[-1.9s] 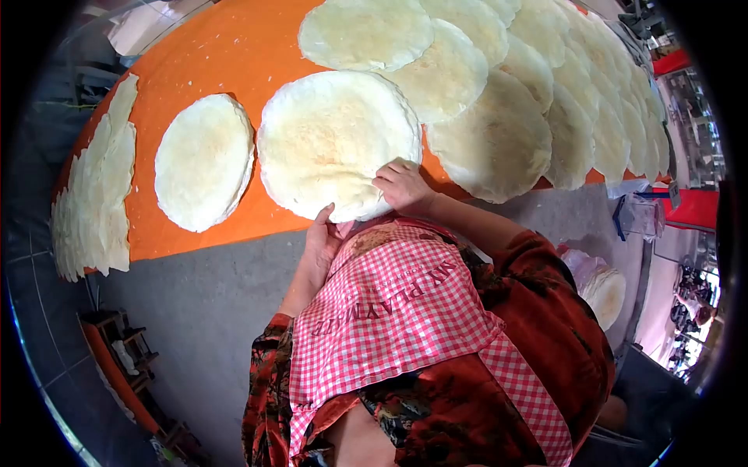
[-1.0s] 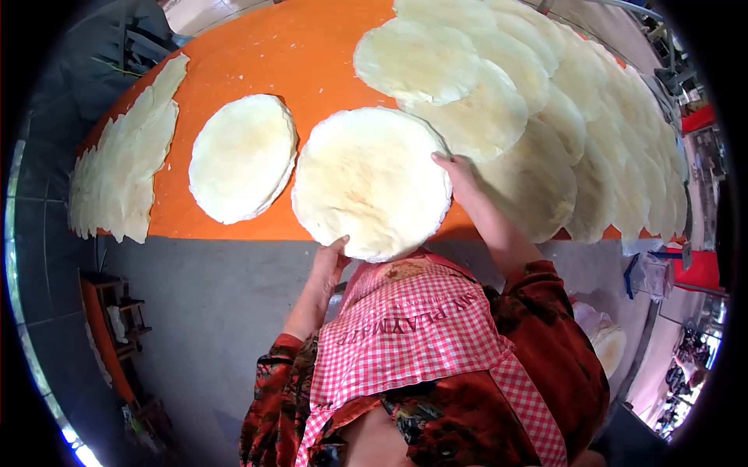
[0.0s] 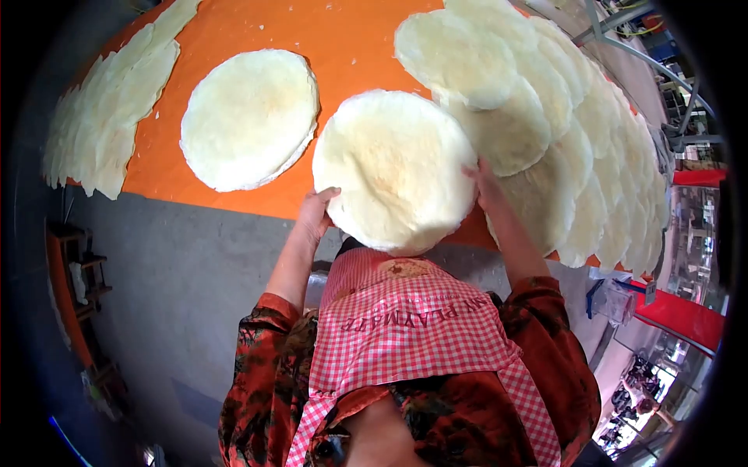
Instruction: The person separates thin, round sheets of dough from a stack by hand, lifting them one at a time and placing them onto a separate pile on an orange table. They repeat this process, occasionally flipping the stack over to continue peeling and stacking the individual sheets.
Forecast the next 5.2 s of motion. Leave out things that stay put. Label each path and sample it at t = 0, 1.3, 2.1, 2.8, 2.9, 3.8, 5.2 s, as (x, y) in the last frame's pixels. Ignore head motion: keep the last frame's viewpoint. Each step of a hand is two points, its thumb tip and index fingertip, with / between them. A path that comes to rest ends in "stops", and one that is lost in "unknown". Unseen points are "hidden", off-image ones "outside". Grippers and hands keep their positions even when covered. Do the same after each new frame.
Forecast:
stack of round dough sheets: (394, 172) (246, 117) (247, 116) (317, 140) stops
bunch of round dough sheets: (453, 58) (453, 58) (453, 58) (453, 58) (453, 58) (477, 77) (496, 112)
left hand: (337, 189)/(341, 184) (201, 165)/(194, 164) (205, 168)/(197, 166) (254, 194)/(236, 178) (246, 191)/(230, 179) (433, 190)/(428, 186) (433, 107)/(437, 97)
right hand: (463, 169)/(463, 158) (299, 80)/(310, 65) (294, 97)/(300, 105) (378, 157)/(375, 156) (408, 146)/(410, 151) (510, 101)/(508, 101) (540, 133)/(549, 124)

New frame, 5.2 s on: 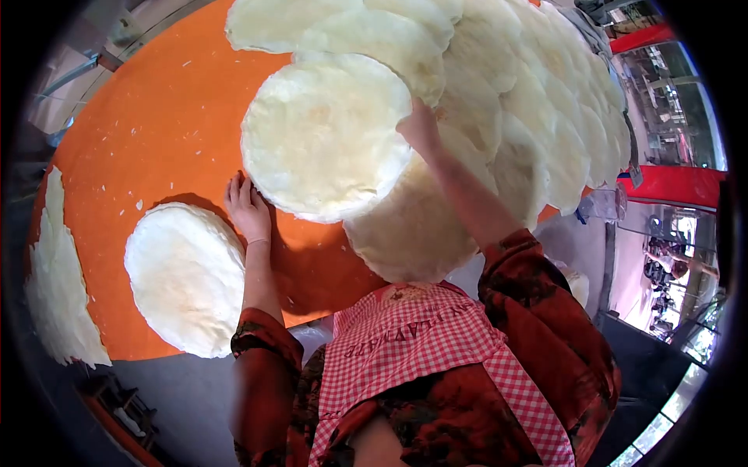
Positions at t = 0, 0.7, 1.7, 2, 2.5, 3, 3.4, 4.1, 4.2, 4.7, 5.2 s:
bunch of round dough sheets: (327, 135) (377, 146) (506, 165) (475, 161) (492, 167) (560, 165) (528, 123) (425, 112) (435, 116) (451, 165) (451, 165)
bunch of round dough sheets: hidden hidden (364, 64) (364, 64) (364, 64) (364, 64) (364, 64) (364, 64) (364, 64) (364, 64) outside
left hand: (250, 190)/(249, 177) (256, 219)/(251, 212) (491, 253)/(485, 244) (481, 239)/(477, 237) (480, 222)/(474, 221) (495, 224)/(509, 218) (457, 161)/(433, 130) (382, 143)/(368, 140) (387, 143)/(373, 141) (299, 133)/(287, 131) (297, 129)/(287, 131)
right hand: (399, 122)/(406, 102) (443, 133)/(434, 118) (564, 182)/(561, 156) (532, 174)/(542, 164) (545, 163)/(535, 161) (623, 184)/(615, 153) (630, 119)/(613, 81) (495, 124)/(485, 126) (512, 131)/(502, 127) (465, 71)/(472, 71) outside

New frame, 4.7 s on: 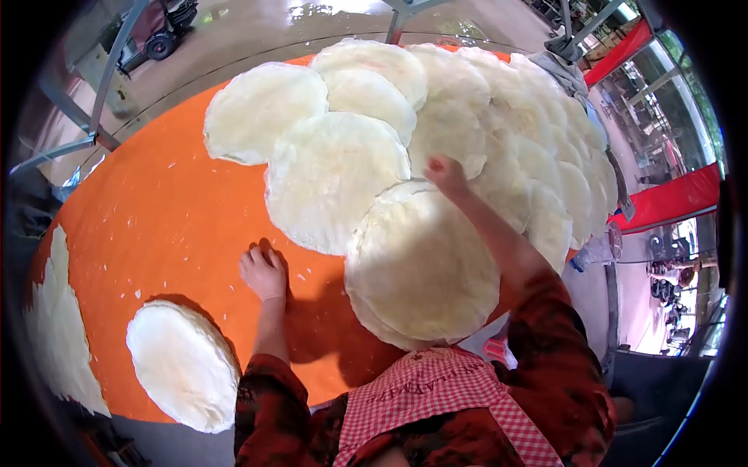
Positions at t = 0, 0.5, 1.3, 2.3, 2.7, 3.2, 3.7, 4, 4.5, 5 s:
bunch of round dough sheets: (337, 181) (276, 120) (290, 100) (364, 80) (361, 83) (423, 133) (425, 128) (425, 124) (427, 180) (426, 261)
right hand: (424, 171)/(432, 168) (266, 62)/(265, 55) (334, 75)/(332, 70) (417, 80)/(423, 78) (406, 78)/(412, 82) (477, 145)/(479, 140) (474, 146)/(479, 151) (473, 140)/(474, 143) unknown

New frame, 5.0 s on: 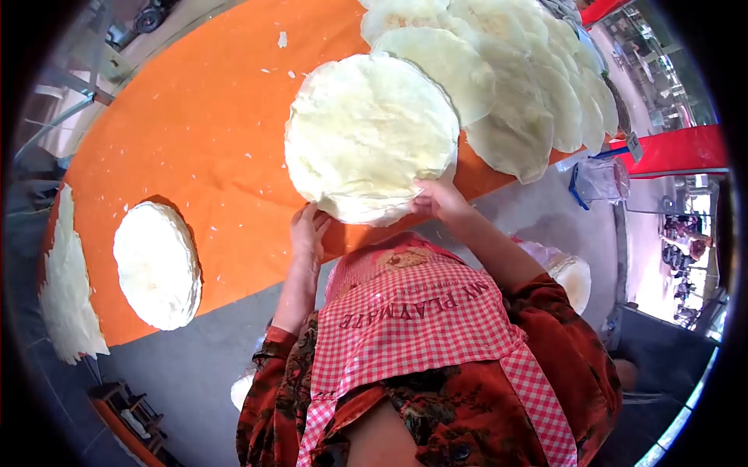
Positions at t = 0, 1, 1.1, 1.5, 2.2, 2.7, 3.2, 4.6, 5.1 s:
bunch of round dough sheets: (372, 138) (355, 138) stops
thin round dough sheets: hidden (366, 137) (359, 138) (343, 136) (346, 134) (349, 132) (357, 129) (409, 53) (348, 126)
left hand: (310, 202)/(316, 203) (308, 199)/(310, 189) (311, 199)/(310, 189) (295, 207)/(278, 204) (335, 187)/(322, 182) (307, 166)/(306, 171) (312, 177)/(309, 183) (314, 190)/(309, 183) (323, 190)/(317, 178)
right hand: (418, 178)/(415, 181) (387, 196)/(394, 195) (351, 196)/(353, 182) (323, 177)/(328, 178) (324, 177)/(326, 180) (299, 166)/(309, 169) (320, 134)/(314, 139) (383, 38)/(379, 34) (338, 135)/(343, 126)

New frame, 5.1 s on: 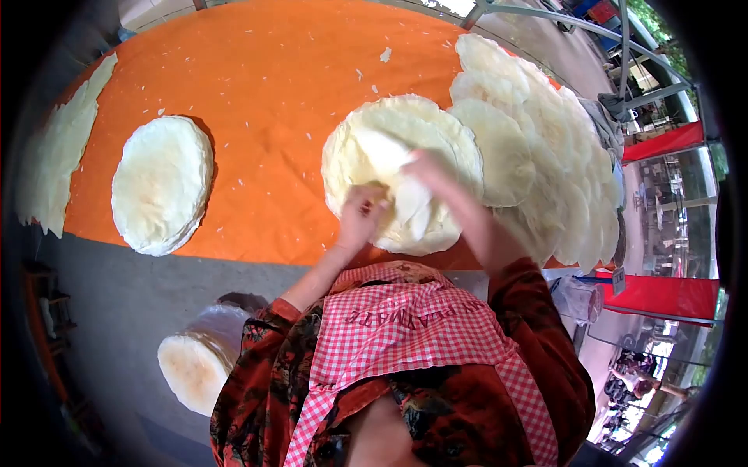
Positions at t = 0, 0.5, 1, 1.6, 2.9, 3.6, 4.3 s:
thin round dough sheets: (415, 161) (464, 111) (438, 140) (448, 128) (410, 147) (527, 111) (414, 153)
left hand: (372, 203)/(372, 190) (338, 192)/(329, 189) (344, 173)/(340, 172) (337, 155)/(349, 161) (356, 162)/(345, 151) (356, 167)/(343, 152) (350, 169)/(345, 154)
right hand: (407, 165)/(412, 159) (428, 135)/(423, 131) (416, 139)/(415, 128) (472, 106)/(468, 102) (347, 158)/(370, 158) (564, 83)/(559, 75) (377, 172)/(374, 160)

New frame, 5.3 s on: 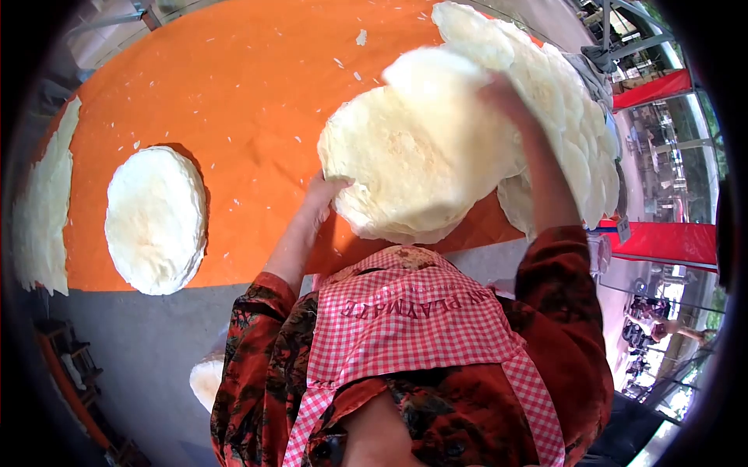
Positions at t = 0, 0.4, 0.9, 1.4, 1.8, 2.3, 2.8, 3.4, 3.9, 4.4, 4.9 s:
thin round dough sheets: (452, 119) (432, 136) (415, 148) (415, 147) (417, 148) (492, 112) (426, 152) (424, 153) (503, 113) (424, 154) (417, 155)
left hand: (352, 183)/(344, 168) (357, 187)/(351, 173) (359, 177)/(350, 171) (357, 179)/(347, 171) (354, 169)/(326, 161) (349, 176)/(324, 162) (357, 185)/(354, 177) stops
right hand: (472, 97)/(466, 89) (396, 157)/(380, 140) (370, 171)/(374, 161) (364, 167)/(365, 147) (374, 164)/(378, 152) (526, 82)/(527, 77) (389, 171)/(379, 144) (367, 187)/(374, 164) (535, 91)/(531, 88) (376, 176)/(367, 155) (392, 176)/(392, 156)

